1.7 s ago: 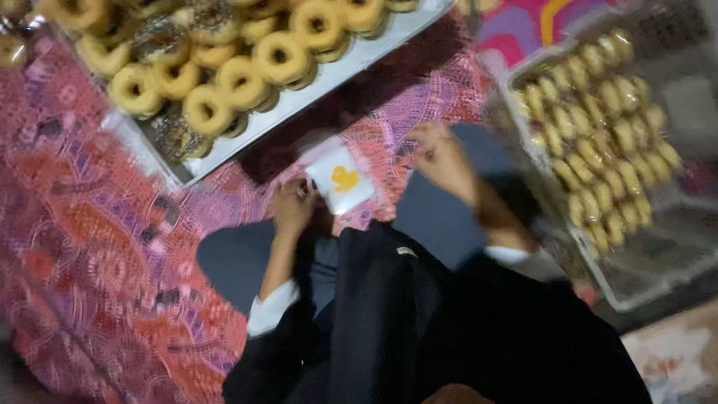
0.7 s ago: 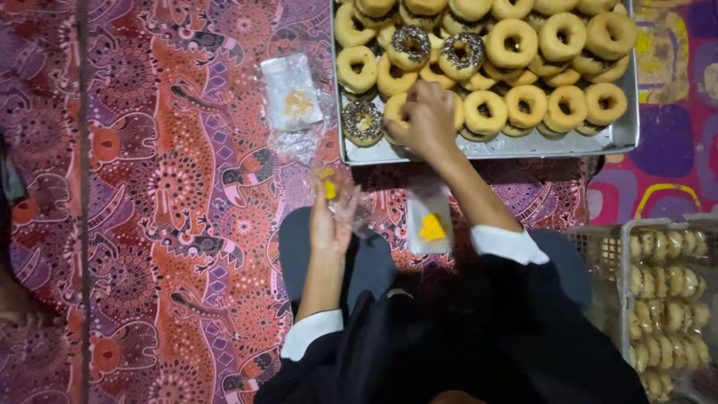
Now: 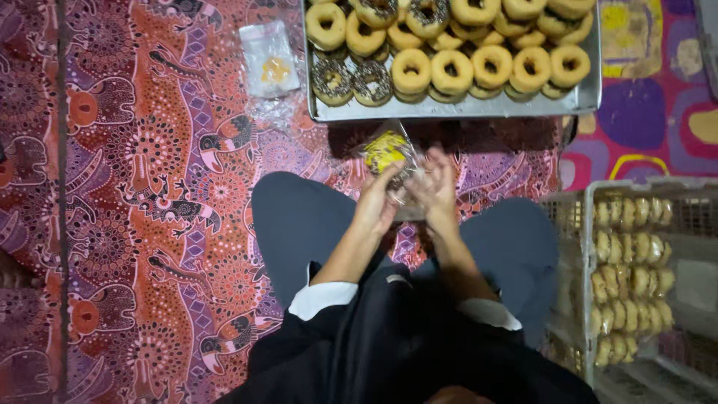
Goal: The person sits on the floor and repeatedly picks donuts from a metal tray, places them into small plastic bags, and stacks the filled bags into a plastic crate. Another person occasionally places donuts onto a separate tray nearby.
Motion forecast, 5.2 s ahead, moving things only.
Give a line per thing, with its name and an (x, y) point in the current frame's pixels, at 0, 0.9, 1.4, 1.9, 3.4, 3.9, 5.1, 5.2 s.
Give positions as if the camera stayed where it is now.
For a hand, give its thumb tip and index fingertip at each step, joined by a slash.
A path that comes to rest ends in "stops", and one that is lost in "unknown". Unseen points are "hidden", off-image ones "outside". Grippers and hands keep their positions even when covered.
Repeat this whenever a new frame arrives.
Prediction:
ring donut with chocolate sprinkles: (390, 159) (412, 275) (310, 210) (465, 163) (468, 169) stops
ring donut with chocolate sprinkles: (376, 8) (376, 8) (376, 8) (376, 8) (390, 165) (408, 188) (305, 224) (315, 242)
clear plastic bag with yellow logo: (387, 155) (414, 273) (310, 211) (465, 162) (468, 169) stops
clear plastic bag with yellow logo: hidden hidden hidden hidden (346, 148) (408, 185) (305, 225) (315, 243)
left hand: (397, 167)/(402, 156) (417, 252)/(435, 243) (304, 234)/(298, 234) (406, 214)/(391, 170) (328, 146)/(353, 131) (399, 195)/(380, 178) (297, 247)/(293, 249) (307, 257)/(301, 255)
right hand: (410, 194)/(431, 157) (419, 277)/(408, 257) (340, 214)/(340, 214) (450, 170)/(450, 165) (393, 183)/(453, 117) (425, 202)/(432, 186) (336, 229)/(338, 227) (334, 240)/(339, 238)

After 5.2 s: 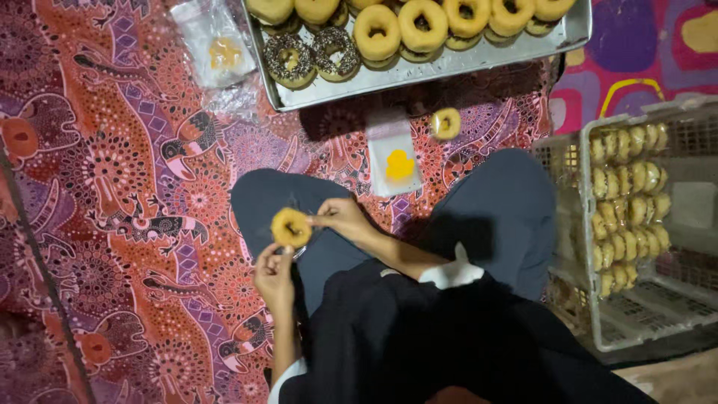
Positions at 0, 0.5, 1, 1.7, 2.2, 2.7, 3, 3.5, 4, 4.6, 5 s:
ring donut with chocolate sprinkles: (292, 228) (450, 124) (450, 124) (450, 124) (450, 124) (450, 124) (450, 124) (450, 124) hidden hidden hidden
ring donut with chocolate sprinkles: (377, 31) (377, 31) (377, 31) (373, 174) (411, 190) (424, 262) (397, 255) (327, 211) (463, 150) (646, 271) (666, 247)
clear plastic bag with yellow logo: (292, 229) (449, 126) (449, 126) (449, 126) (449, 126) (449, 126) (449, 126) (449, 126) hidden hidden hidden
clear plastic bag with yellow logo: hidden hidden (365, 142) (355, 140) (411, 188) (422, 257) (395, 255) (326, 214) (455, 152) (642, 271) (663, 247)
left hand: (287, 243)/(281, 241) (382, 182)/(362, 135) (346, 155)/(330, 144) (351, 143)/(346, 124) (401, 178)/(385, 154) (422, 245)/(435, 233) (383, 217)/(398, 209) (320, 228)/(312, 219) (440, 170)/(436, 153) (433, 202)/(437, 177) (347, 206)/(347, 189)
right hand: (313, 221)/(318, 217) (402, 137)/(401, 125) (377, 177)/(370, 158) (393, 186)/(384, 154) (430, 174)/(422, 162) (472, 213)/(459, 169) (391, 240)/(382, 230) (346, 207)/(346, 203) (464, 160)/(460, 134) (620, 269)/(665, 262) (657, 240)/(650, 240)

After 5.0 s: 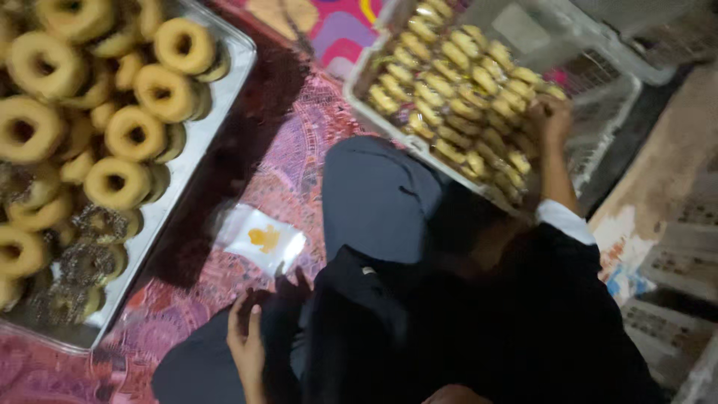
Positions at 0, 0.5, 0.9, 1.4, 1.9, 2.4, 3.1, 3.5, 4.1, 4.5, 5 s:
stack of plastic bags with yellow logo: (260, 238) (270, 228) (246, 240) (244, 260) stops
ring donut with chocolate sprinkles: (52, 135) (52, 135) (52, 135) (52, 135) (36, 136) (229, 307) (264, 340) (250, 352) (234, 364) (277, 170) (283, 172)
clear plastic bag with yellow logo: hidden hidden hidden (258, 242) (187, 299) (190, 302) (258, 344) (247, 354) (233, 366) (276, 170) (283, 172)
left hand: (256, 309)/(248, 294) (272, 223)/(241, 222) (267, 232)/(225, 227) (268, 241)/(213, 240) (177, 287)/(190, 262) (216, 278)/(199, 255) (270, 298)/(279, 287) (283, 344)/(293, 325) (255, 366)/(249, 362) (285, 242)/(240, 229) (261, 240)/(210, 246)
right hand: (533, 97)/(529, 100) (274, 215)/(268, 180) (295, 239)/(265, 204) (256, 235)/(255, 228) (104, 122)/(94, 111) (260, 276)/(247, 259) (283, 292)/(263, 287) (323, 314)/(295, 305) (263, 330)/(261, 319) (280, 168)/(281, 158) (248, 233)/(252, 226)

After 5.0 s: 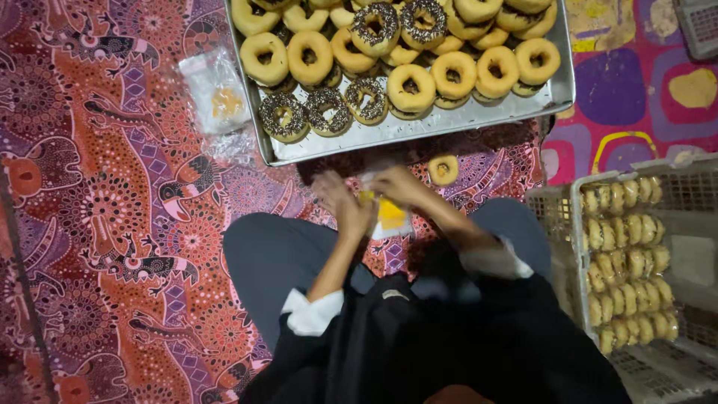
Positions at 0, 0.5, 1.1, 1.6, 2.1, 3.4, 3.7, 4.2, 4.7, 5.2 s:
ring donut with chocolate sprinkles: (477, 6) (437, 116) (398, 225) (384, 238) (388, 305) (457, 177) stops
ring donut with chocolate sprinkles: (376, 28) (376, 28) (376, 28) (376, 28) (376, 28) (376, 28) (376, 28) (386, 41) (397, 234) (426, 239)
clear plastic bag with yellow logo: (370, 195) (342, 184) (382, 191) (384, 228) (388, 296) (457, 177) stops
clear plastic bag with yellow logo: hidden hidden hidden hidden hidden hidden (384, 209) (319, 207) (347, 203) (362, 220)
left hand: (374, 202)/(337, 170) (321, 183)/(340, 173) (393, 207)/(371, 177) (383, 236)/(353, 203) (388, 305)/(396, 293) (379, 222)/(357, 178) (372, 212)/(346, 174) (298, 200)/(321, 184) (344, 206)/(355, 199) (350, 223)/(366, 202)

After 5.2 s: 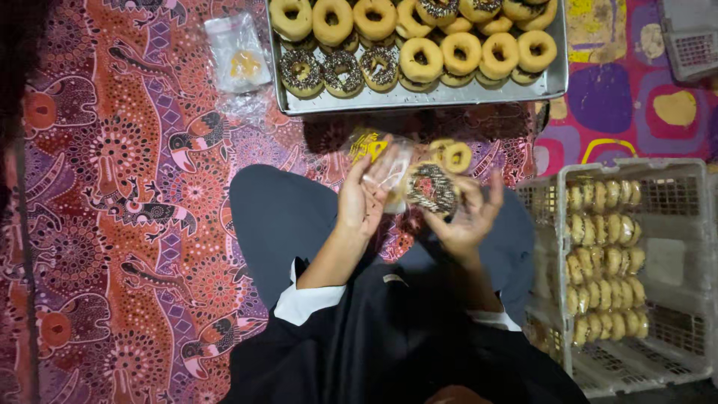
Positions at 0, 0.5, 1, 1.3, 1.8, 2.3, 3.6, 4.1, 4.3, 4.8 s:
ring donut with chocolate sprinkles: (431, 190) (403, 184) (395, 221) (395, 256) (360, 244) (413, 191) (574, 199) (565, 188) stops
clear plastic bag with yellow logo: (376, 158) (391, 170) (395, 213) (396, 253) (361, 240) (414, 190) (574, 199) (565, 188) stops
left hand: (364, 159)/(381, 143) (392, 172)/(395, 164) (385, 186)/(396, 185) (399, 249)/(407, 242) (337, 214)/(346, 215) (396, 202)/(392, 193) (466, 194)/(471, 203) (330, 144)/(330, 139) (325, 148)/(321, 145) (352, 148)/(338, 153)
right hand: (424, 204)/(498, 168) (404, 207)/(463, 154) (413, 189)/(409, 178) (431, 230)/(427, 217) (368, 212)/(357, 213) (426, 189)/(423, 183) (583, 198)/(578, 182) (608, 181)/(615, 178) (637, 175)/(654, 178) (395, 183)/(416, 161)

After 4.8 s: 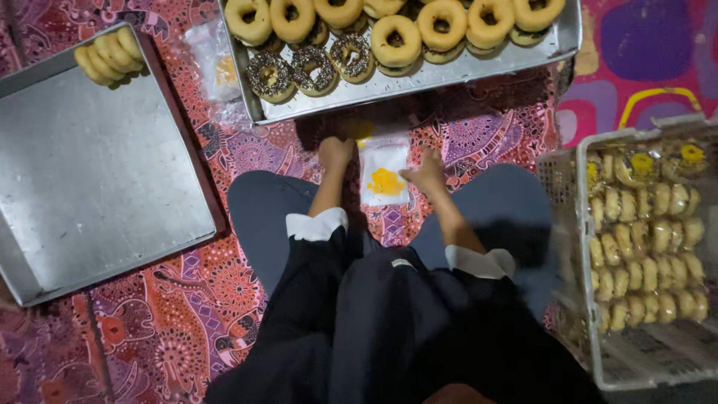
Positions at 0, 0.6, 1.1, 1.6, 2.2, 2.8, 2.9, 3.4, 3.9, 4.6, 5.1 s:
stack of plastic bags with yellow logo: (385, 173) (380, 168) (387, 156) (381, 166) (380, 162) (380, 176) (375, 166) (374, 145) (374, 145) (385, 167) (384, 166)
clear plastic bag with yellow logo: (359, 131) (376, 154) hidden hidden hidden hidden hidden hidden hidden hidden hidden
clear plastic bag with yellow logo: hidden hidden hidden hidden hidden hidden hidden (391, 184) (386, 190) (388, 172) (385, 167)
left hand: (353, 138)/(340, 144) (368, 169)/(353, 148) (375, 167)/(362, 139) (372, 174)/(354, 154) (374, 179)/(356, 139) (377, 186)/(356, 141) (379, 185)/(357, 140) (349, 154)/(358, 146) (370, 151)/(378, 158) (374, 145)/(371, 138) (377, 181)/(368, 140)
right hand: (399, 172)/(422, 144) (385, 209)/(409, 160) (386, 193)/(412, 150) (387, 182)/(406, 150) (381, 172)/(387, 144) (364, 163)/(372, 146) (366, 162)/(376, 143) (402, 164)/(393, 156) (373, 167)/(374, 158) (395, 152)/(396, 143) (390, 153)/(385, 145)

